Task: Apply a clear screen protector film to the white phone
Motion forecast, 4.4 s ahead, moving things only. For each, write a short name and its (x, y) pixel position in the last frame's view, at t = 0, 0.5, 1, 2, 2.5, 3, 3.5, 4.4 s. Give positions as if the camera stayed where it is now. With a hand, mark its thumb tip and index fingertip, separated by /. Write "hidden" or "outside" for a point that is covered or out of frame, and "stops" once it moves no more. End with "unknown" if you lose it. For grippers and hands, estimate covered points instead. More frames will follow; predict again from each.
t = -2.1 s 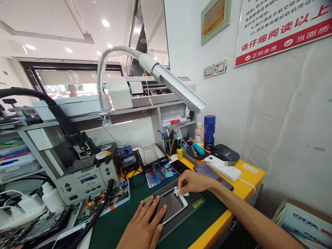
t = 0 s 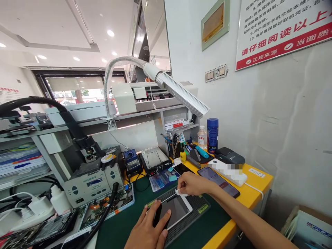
small white cleaning wipe: (178, 192) (181, 192) (180, 192) (167, 200) (147, 212) (151, 208) (175, 194) (185, 200)
right hand: (178, 192)/(181, 194) (179, 192)/(183, 194) (179, 192)/(182, 194) (168, 200)/(168, 203) (150, 212)/(149, 216) (155, 209)/(154, 212) (175, 195)/(176, 197) (186, 201)/(187, 206)

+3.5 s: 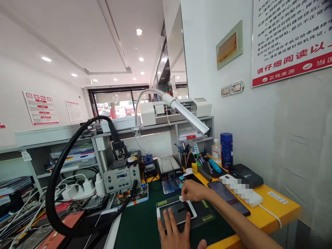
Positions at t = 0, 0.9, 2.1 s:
small white cleaning wipe: (182, 199) (191, 205) (192, 214)
left hand: (204, 239)/(187, 211) (204, 241)/(188, 212) (177, 226)/(181, 209)
right hand: (182, 199)/(183, 201) (191, 206)/(192, 211) (196, 216)/(194, 221)

